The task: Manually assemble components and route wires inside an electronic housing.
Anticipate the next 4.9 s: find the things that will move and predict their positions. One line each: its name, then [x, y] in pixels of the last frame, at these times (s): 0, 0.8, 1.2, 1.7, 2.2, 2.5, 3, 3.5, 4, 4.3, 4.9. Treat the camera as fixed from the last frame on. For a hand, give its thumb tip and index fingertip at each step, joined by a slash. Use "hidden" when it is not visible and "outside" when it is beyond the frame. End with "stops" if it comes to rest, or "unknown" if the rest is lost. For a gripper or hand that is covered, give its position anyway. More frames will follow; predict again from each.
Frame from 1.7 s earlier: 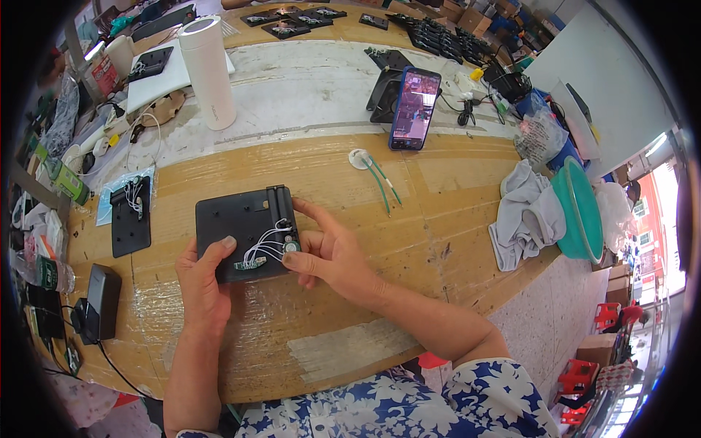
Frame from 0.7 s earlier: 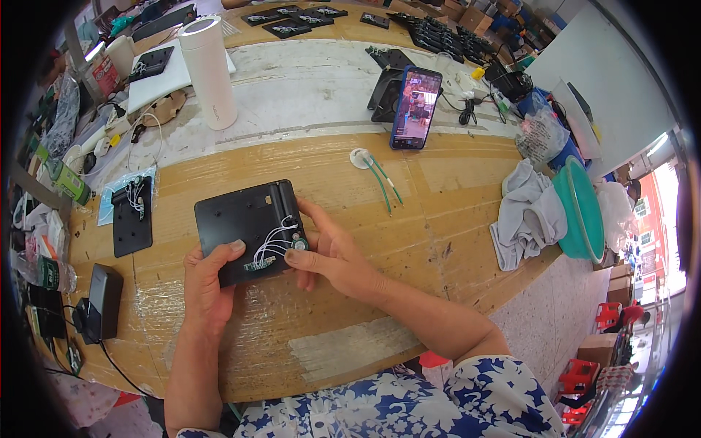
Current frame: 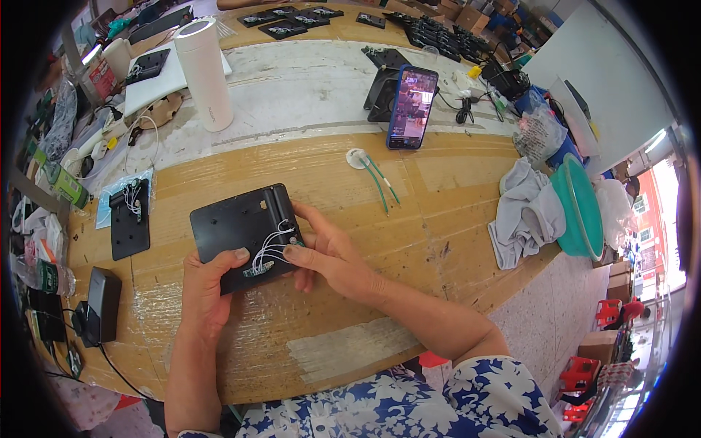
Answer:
right hand: [289, 250]/[290, 207] [291, 248]/[288, 212] [291, 247]/[285, 213] [294, 238]/[284, 218] [293, 238]/[283, 216] [294, 238]/[288, 210] [294, 239]/[291, 208] [294, 239]/[290, 208] [294, 238]/[291, 208] [293, 236]/[289, 208] outside

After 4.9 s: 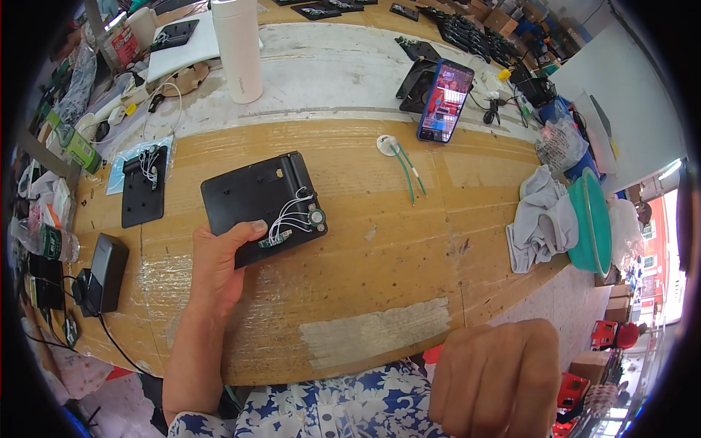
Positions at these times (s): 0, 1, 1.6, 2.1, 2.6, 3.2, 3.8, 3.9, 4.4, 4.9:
black plastic housing with white wires: [264, 208] [269, 210] [272, 211] [271, 211] [270, 204] [277, 210] [277, 215] [279, 216] [279, 214] [302, 216]
left hand: [261, 225]/[257, 211] [269, 228]/[264, 213] [272, 229]/[268, 214] [271, 228]/[267, 215] [267, 231]/[263, 215] [277, 241]/[270, 217] [282, 246]/[275, 228] [284, 250]/[276, 231] [278, 242]/[273, 222] [298, 241]/[297, 204]
right hand: outside outside [560, 429]/[542, 436] [545, 432]/[546, 434] [413, 204]/[407, 196] [362, 211]/[345, 204] [365, 213]/[346, 206] [364, 212]/[347, 206] [363, 221]/[345, 211] [352, 243]/[347, 237]

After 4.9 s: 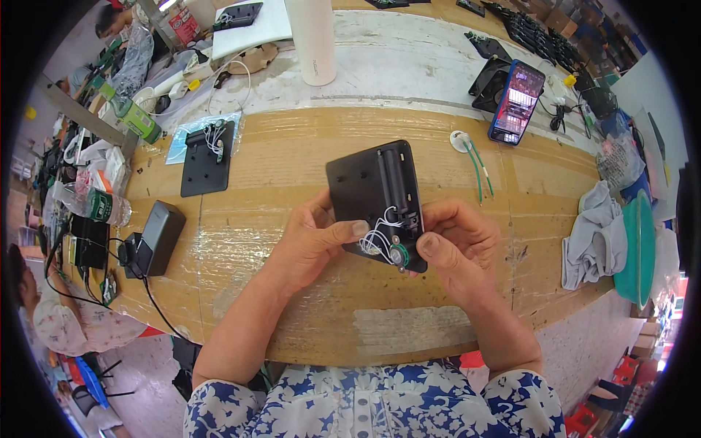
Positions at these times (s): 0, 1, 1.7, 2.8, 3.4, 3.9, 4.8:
black plastic housing with white wires: [376, 204] [385, 219] [368, 228] [372, 215] [371, 211] [376, 217] [366, 208]
left hand: [368, 228]/[368, 191] [371, 231]/[394, 225] [355, 239]/[372, 192] [359, 234]/[358, 190] [358, 229]/[355, 187] [357, 233]/[366, 202] [351, 225]/[343, 185]
right hand: [424, 237]/[419, 230] [418, 238]/[411, 232] [398, 277]/[393, 250] [417, 254]/[403, 239] [419, 244]/[399, 227] [425, 244]/[398, 218] [430, 213]/[402, 203]

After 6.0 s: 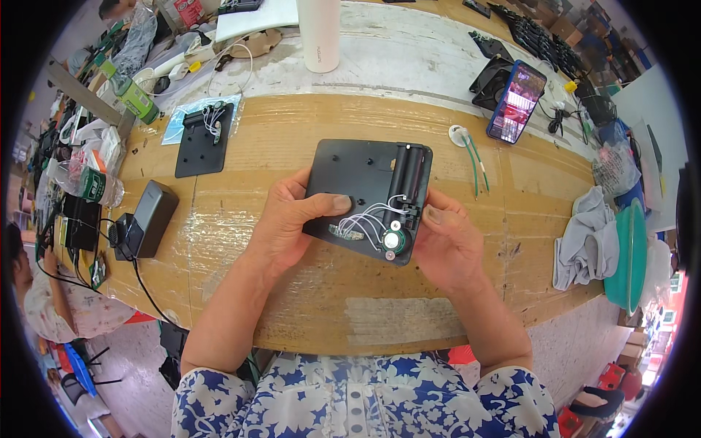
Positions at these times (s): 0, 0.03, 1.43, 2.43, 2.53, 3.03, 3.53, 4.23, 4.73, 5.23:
black plastic housing with white wires: [366, 199] [366, 199] [371, 202] [371, 220] [373, 226] [368, 217] [365, 211] [346, 192] [347, 189] [348, 184]
left hand: [347, 202]/[348, 170] [348, 202]/[350, 172] [341, 186]/[333, 164] [375, 251]/[377, 154] unknown
right hand: [428, 209]/[397, 193] [429, 210]/[397, 193] [412, 216]/[397, 203] [405, 244]/[385, 226] [403, 247]/[382, 225] [396, 230]/[380, 220] [390, 212]/[376, 211] [375, 219]/[374, 192] [384, 201]/[383, 186] [385, 197]/[384, 179]

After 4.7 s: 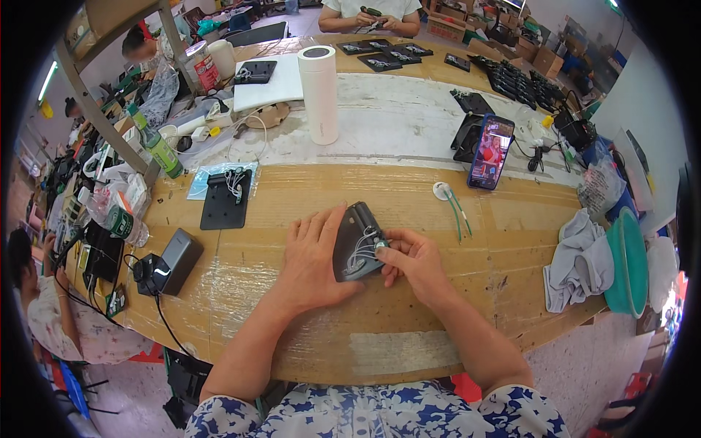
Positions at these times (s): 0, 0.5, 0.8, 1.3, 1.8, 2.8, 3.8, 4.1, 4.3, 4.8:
black plastic housing with white wires: [348, 243] [349, 239] [344, 233] [336, 230] [343, 223] [334, 214] [350, 227] [329, 211] [333, 209] [368, 222]
left hand: [353, 281]/[340, 203] [356, 276]/[338, 203] [349, 268]/[324, 201] [344, 261]/[314, 203] [347, 248]/[318, 206] [348, 238]/[314, 197] [361, 261]/[324, 200] [348, 240]/[309, 193] [348, 239]/[310, 194] [378, 252]/[347, 199]
right hand: [379, 251]/[379, 240] [380, 248]/[379, 234] [382, 245]/[383, 229] [390, 238]/[391, 226] [384, 267]/[383, 251] unknown

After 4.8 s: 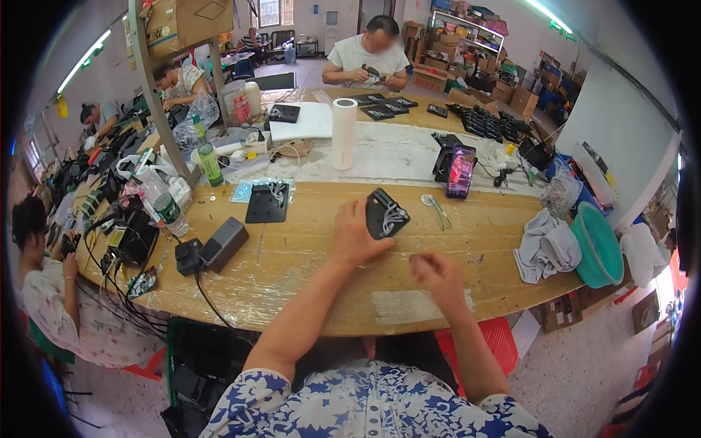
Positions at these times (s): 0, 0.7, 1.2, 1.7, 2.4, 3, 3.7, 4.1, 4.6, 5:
black plastic housing with white wires: [380, 215] [368, 216] [366, 213] [373, 211] [369, 213] [369, 212] [374, 213] [381, 201] [383, 197] [374, 200]
left hand: [387, 238]/[366, 198] [377, 235]/[358, 197] [376, 236]/[357, 197] [366, 220]/[342, 192] [348, 218]/[336, 198] [350, 217]/[340, 199] [361, 222]/[355, 204] [363, 225]/[358, 206] [369, 209]/[362, 204] [359, 217]/[357, 214]
right hand: [420, 263]/[416, 261] [403, 199]/[393, 202] [385, 216]/[383, 210] [393, 210]/[392, 210] [386, 211]/[387, 209] [389, 208]/[389, 207] [393, 208]/[391, 210] [402, 203]/[399, 205] [405, 203]/[401, 202] [397, 208]/[396, 206]

